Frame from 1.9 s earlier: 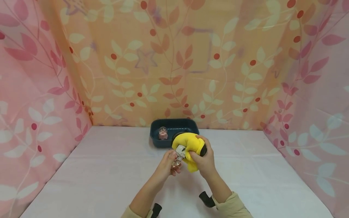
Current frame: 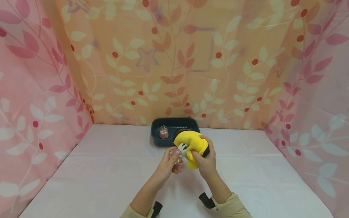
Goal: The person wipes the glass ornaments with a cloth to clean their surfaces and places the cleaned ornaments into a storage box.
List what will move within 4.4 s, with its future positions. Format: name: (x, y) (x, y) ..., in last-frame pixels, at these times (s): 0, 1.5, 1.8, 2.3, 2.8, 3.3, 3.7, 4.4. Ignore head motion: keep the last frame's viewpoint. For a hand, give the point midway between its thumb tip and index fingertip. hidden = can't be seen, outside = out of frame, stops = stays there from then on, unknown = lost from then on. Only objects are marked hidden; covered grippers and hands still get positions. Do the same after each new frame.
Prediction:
left hand: (177, 150) (182, 157) (181, 154) (178, 151) (177, 154) (173, 149) stops
right hand: (195, 145) (192, 146) (196, 144) (191, 146) (191, 146) (194, 143) (187, 145) (195, 143)

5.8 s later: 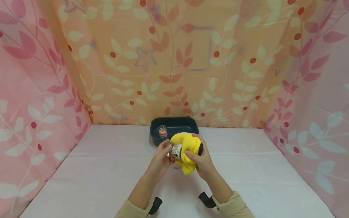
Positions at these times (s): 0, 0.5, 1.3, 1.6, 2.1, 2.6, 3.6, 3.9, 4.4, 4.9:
yellow cloth with black trim: (188, 149) (189, 148) (198, 149) (202, 150) (205, 153) (209, 155) (206, 156) stops
snow globe with white base: (174, 152) (174, 150) (172, 142) (173, 134) (175, 131) stops
left hand: (169, 143) (172, 143) (169, 136) (169, 130) (173, 127) (176, 130) (171, 128) (169, 129) (166, 133) (162, 140)
right hand: (189, 144) (189, 144) (203, 141) (206, 142) (210, 145) (214, 146) (212, 147) stops

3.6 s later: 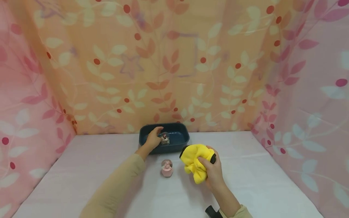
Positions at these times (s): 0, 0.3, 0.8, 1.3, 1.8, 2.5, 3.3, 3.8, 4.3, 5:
snow globe with pink base: (167, 168) (167, 168) (167, 168) (167, 168) (167, 168) (167, 168) (166, 166) (166, 165) (165, 164) (164, 162)
left hand: (161, 135) (158, 136) (155, 141) (151, 148) (153, 156) (157, 167) (166, 170) (167, 169) (167, 168) (167, 166)

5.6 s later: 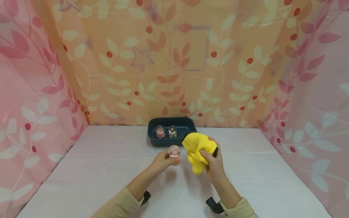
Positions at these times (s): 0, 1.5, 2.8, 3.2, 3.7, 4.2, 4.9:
yellow cloth with black trim: (199, 151) (196, 150) (192, 147) (194, 147) (196, 148) (189, 145) (193, 147)
snow globe with pink base: (174, 153) (182, 155) (180, 154) (181, 152) (181, 154) (177, 154) (180, 153)
left hand: (178, 157) (182, 155) (182, 153) (180, 152) (176, 151) (175, 150) (181, 153)
right hand: (204, 145) (197, 144) (192, 148) (196, 145) (200, 142) (188, 148) (194, 146)

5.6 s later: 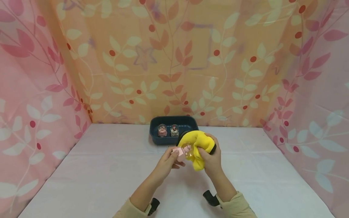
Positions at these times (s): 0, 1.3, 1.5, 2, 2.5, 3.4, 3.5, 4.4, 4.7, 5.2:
right hand: (201, 142) (196, 145) (198, 145) (205, 141) (193, 147) (197, 145) (197, 145) (199, 145) (200, 144) (195, 148)

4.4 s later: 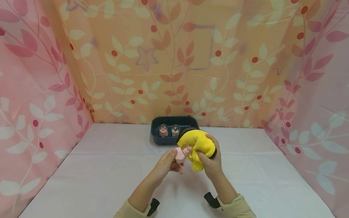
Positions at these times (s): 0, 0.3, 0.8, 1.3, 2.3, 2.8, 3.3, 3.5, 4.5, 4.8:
yellow cloth with black trim: (197, 147) (197, 147) (194, 146) (195, 145) (197, 149) (195, 149) (190, 147) (188, 149) (195, 151) (192, 146)
snow globe with pink base: (183, 153) (182, 154) (180, 154) (180, 153) (174, 153) (170, 158) (178, 159) (177, 158) (177, 154) (177, 154)
left hand: (179, 152) (179, 153) (178, 155) (182, 156) (172, 147) (169, 149) (178, 154) (177, 154) (175, 155) (174, 154)
right hand: (201, 145) (201, 144) (196, 148) (196, 148) (201, 148) (199, 147) (190, 147) (188, 148) (199, 144) (194, 146)

